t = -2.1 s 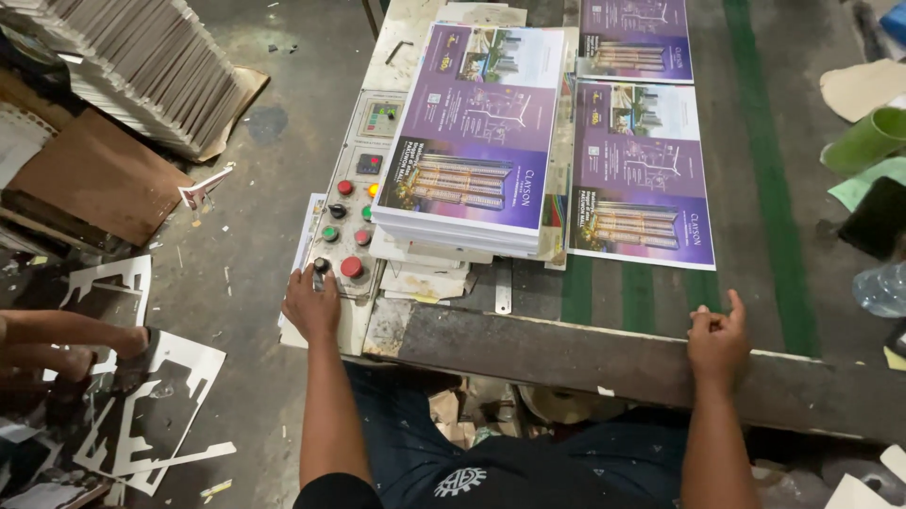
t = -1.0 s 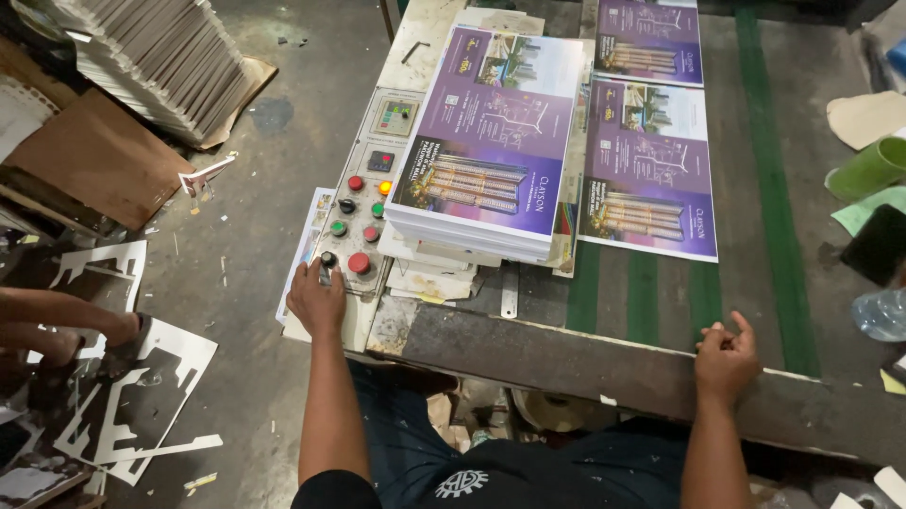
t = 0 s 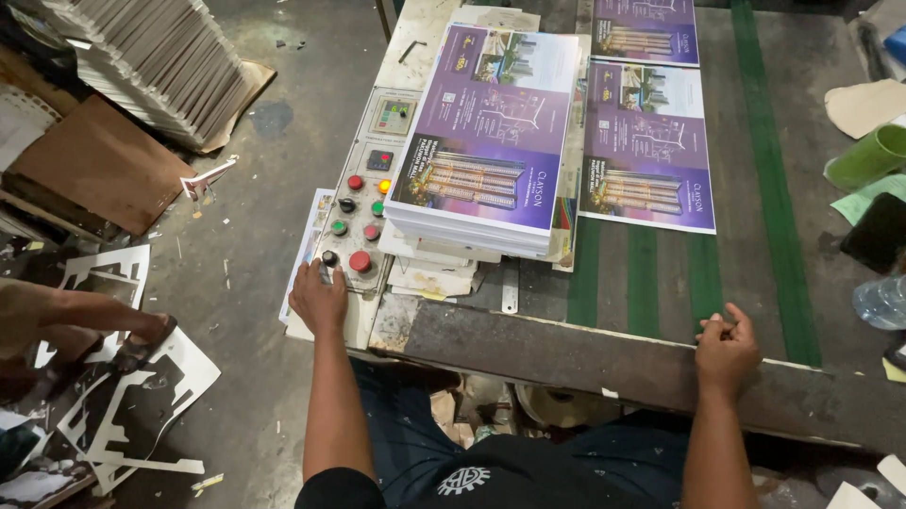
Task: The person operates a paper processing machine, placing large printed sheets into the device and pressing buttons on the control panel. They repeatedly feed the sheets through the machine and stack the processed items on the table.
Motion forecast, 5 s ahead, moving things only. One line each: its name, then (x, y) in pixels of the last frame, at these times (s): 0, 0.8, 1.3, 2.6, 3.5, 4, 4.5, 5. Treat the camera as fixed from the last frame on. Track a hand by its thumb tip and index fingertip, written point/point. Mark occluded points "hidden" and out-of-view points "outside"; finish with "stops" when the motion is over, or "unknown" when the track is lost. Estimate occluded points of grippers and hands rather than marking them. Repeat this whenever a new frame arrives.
purple printed brochure sheet: (488, 123) (488, 123) (488, 123) (492, 126) (543, 181) (644, 202) (671, 289) (677, 259)
left hand: (339, 271)/(316, 261) (338, 272)/(316, 263) (339, 271)/(319, 262) (491, 254)/(463, 197) (544, 300)/(545, 282) (495, 284)/(494, 266) (343, 261)/(332, 251) (330, 263)/(307, 258)
right hand: (716, 317)/(726, 304) (711, 317)/(717, 308) (711, 320)/(714, 311) (700, 328)/(700, 320) (577, 304)/(567, 301) (669, 323)/(665, 313) (709, 394)/(707, 385) (683, 369)/(677, 363)

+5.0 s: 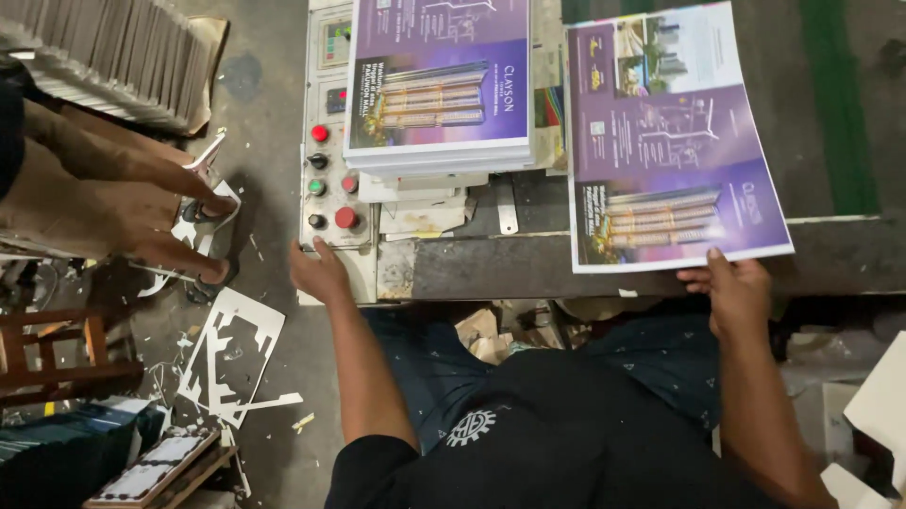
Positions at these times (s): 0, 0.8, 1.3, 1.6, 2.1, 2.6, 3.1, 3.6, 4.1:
purple printed brochure sheet: (668, 139) (672, 91) (661, 69) (629, 33) stops
right hand: (711, 252)/(705, 246) (700, 190)/(691, 192) (733, 203)/(720, 209) (718, 205)/(712, 209) stops

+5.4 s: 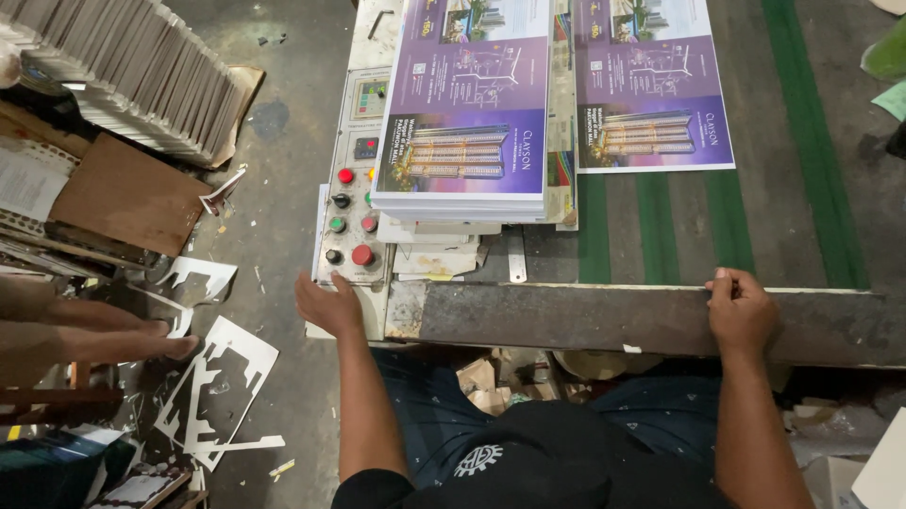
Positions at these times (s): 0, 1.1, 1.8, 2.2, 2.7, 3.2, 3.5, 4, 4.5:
purple printed brochure sheet: (469, 79) (473, 117) (583, 164) (667, 167) (688, 215) (680, 226) (673, 221) (684, 201) (670, 193)
left hand: (336, 275)/(308, 272) (472, 219)/(479, 198) (578, 300)/(572, 257) (493, 232)/(483, 197) (483, 205)/(463, 179) (478, 200)/(461, 182) (479, 202)/(463, 183) (480, 201)/(464, 183) (451, 213)/(437, 191)
right hand: (721, 271)/(717, 274) (671, 269)/(673, 255) (661, 278)/(652, 270) (740, 303)/(739, 295) (748, 343)/(745, 329) (739, 348)/(735, 341) (728, 345)/(724, 336) (725, 316)/(722, 309) (745, 314)/(732, 318)

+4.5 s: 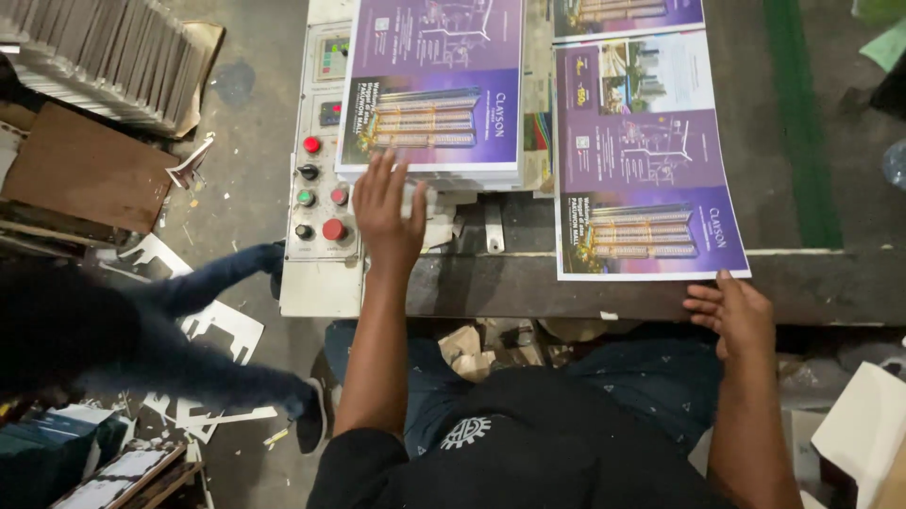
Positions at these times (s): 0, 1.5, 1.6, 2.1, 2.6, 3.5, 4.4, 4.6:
purple printed brochure sheet: (643, 156) (605, 110) stops
purple printed brochure sheet: (435, 54) (435, 54) (435, 54) (435, 54) (435, 54) (435, 54) (399, 144) (437, 140)
left hand: (419, 185)/(402, 162) (302, 236)/(289, 236) (301, 236)/(287, 235) (301, 236)/(287, 239) (301, 236)/(288, 235) (427, 177)/(383, 133) (510, 247)/(508, 215) (540, 266)/(540, 229)
right hand: (722, 274)/(710, 278) (742, 262)/(734, 257) (740, 261)/(732, 257) (736, 260)/(730, 255) (734, 259)/(728, 254) (733, 254)/(726, 249) (567, 233)/(555, 218) (604, 234)/(598, 217)

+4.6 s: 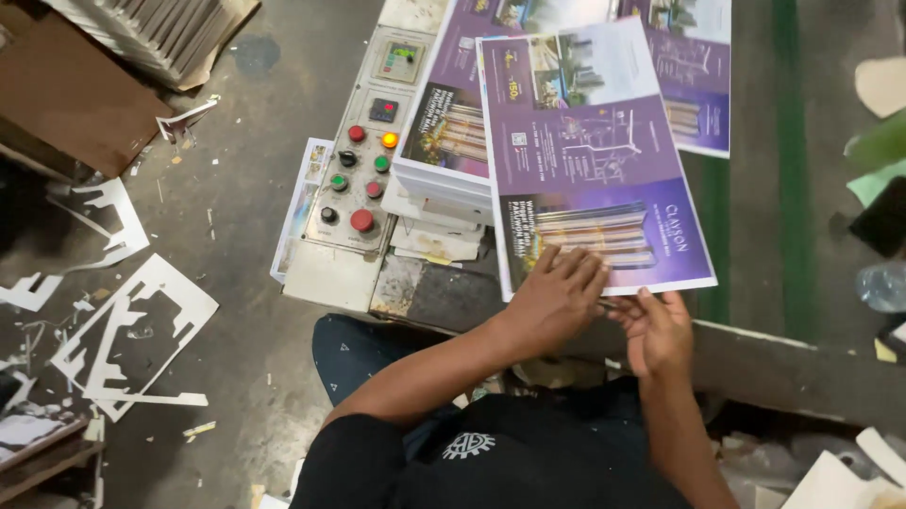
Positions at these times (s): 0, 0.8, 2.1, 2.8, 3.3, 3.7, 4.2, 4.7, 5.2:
purple printed brochure sheet: (587, 156) (702, 238) (878, 134) (878, 134) (878, 134) (878, 134) hidden hidden hidden
purple printed brochure sheet: (453, 92) (546, 108) (632, 171) (721, 248) (709, 268) (702, 263) (693, 231) (678, 96) (678, 96)
purple printed brochure sheet: hidden hidden (508, 80) (508, 80) (582, 100) (609, 122) (626, 128) (701, 159) (646, 196)
left hand: (591, 302)/(602, 267) (515, 200)/(510, 175) (628, 311)/(626, 281) (504, 201)/(497, 180) (519, 175)/(515, 172) (529, 214)/(530, 203) (534, 219)/(532, 210) (599, 274)/(594, 259) (527, 232)/(524, 223)
right hand: (643, 290)/(640, 272) (689, 358)/(691, 347) (637, 295)/(625, 286) (731, 382)/(733, 369) (720, 392)/(720, 381) (700, 383)/(700, 375) (702, 343)/(700, 338) (642, 332)/(638, 313) (677, 325)/(679, 308)

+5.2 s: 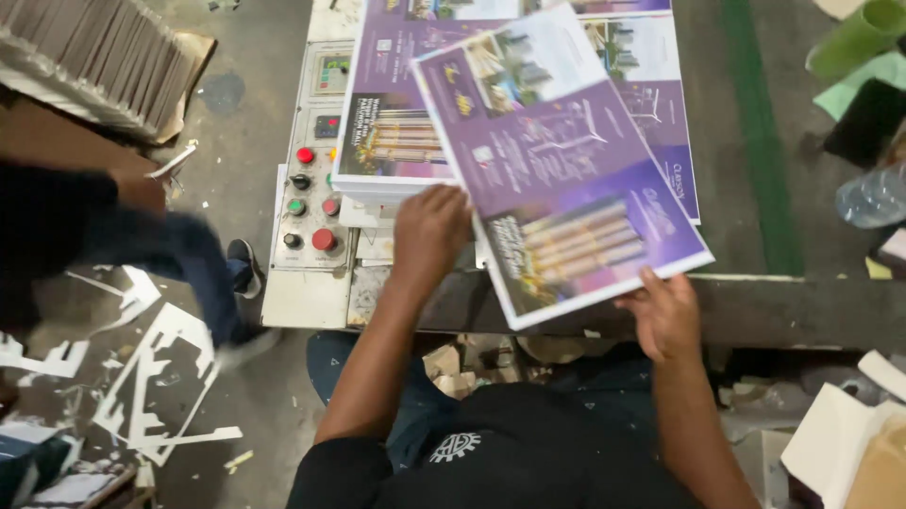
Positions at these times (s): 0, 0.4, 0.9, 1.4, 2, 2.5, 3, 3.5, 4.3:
purple printed brochure sheet: (555, 158) (627, 159) (644, 197) (655, 190) (681, 188) (706, 154) (788, 107) stops
purple printed brochure sheet: (396, 85) (396, 85) (372, 80) (449, 81) (506, 87) (519, 85) (567, 118) (616, 156) (686, 210)
purple printed brochure sheet: hidden hidden (467, 55) (467, 55) (467, 55) (467, 55) (467, 55) (467, 55) (493, 49)
left hand: (472, 214)/(468, 206) (465, 203)/(431, 161) (430, 164)/(427, 163) (445, 200)/(445, 185) (452, 203)/(450, 192) (456, 199)/(454, 188) (539, 247)/(541, 230) (469, 204)/(466, 184) (436, 143)/(438, 131)
right hand: (647, 271)/(647, 252) (746, 288)/(746, 271) (753, 307)/(755, 298) (727, 314)/(728, 303) (695, 321)/(693, 314) (688, 267)/(681, 262) (626, 270)/(626, 249) (682, 268)/(682, 246) (739, 325)/(740, 311)

